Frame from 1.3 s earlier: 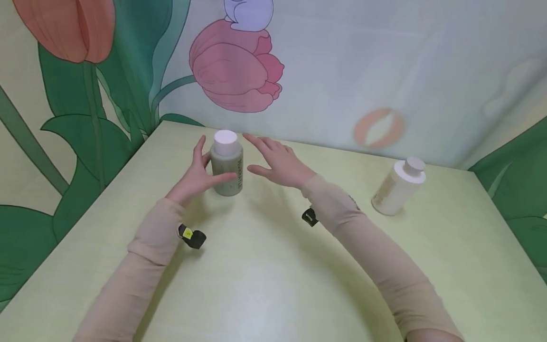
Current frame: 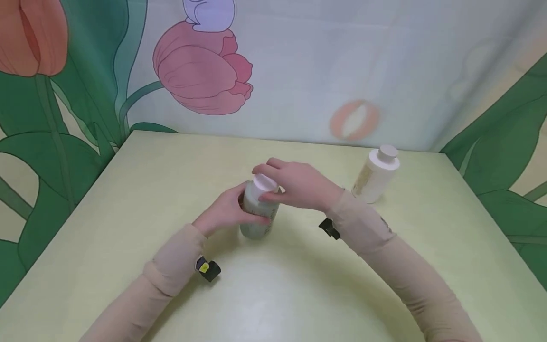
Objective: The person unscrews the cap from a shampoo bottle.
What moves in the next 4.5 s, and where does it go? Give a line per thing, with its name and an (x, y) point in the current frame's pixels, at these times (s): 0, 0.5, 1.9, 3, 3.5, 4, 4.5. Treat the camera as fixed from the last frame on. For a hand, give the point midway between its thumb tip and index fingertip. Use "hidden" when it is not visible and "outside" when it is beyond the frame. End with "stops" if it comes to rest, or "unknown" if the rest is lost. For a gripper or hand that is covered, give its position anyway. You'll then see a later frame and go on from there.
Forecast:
green shampoo bottle with white cap: (259, 207) (290, 214) (295, 213) stops
left hand: (262, 200) (286, 216) stops
right hand: (255, 185) (287, 202) (296, 196) stops

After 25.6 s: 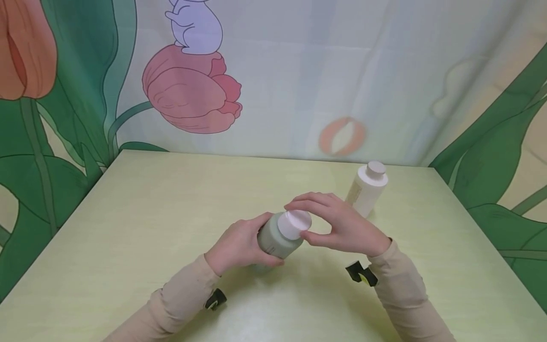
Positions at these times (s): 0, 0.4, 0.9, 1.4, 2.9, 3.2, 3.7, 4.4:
right hand: (287, 216) (288, 212) (286, 214) (288, 212) (288, 215) (282, 211) (283, 216) (293, 227)

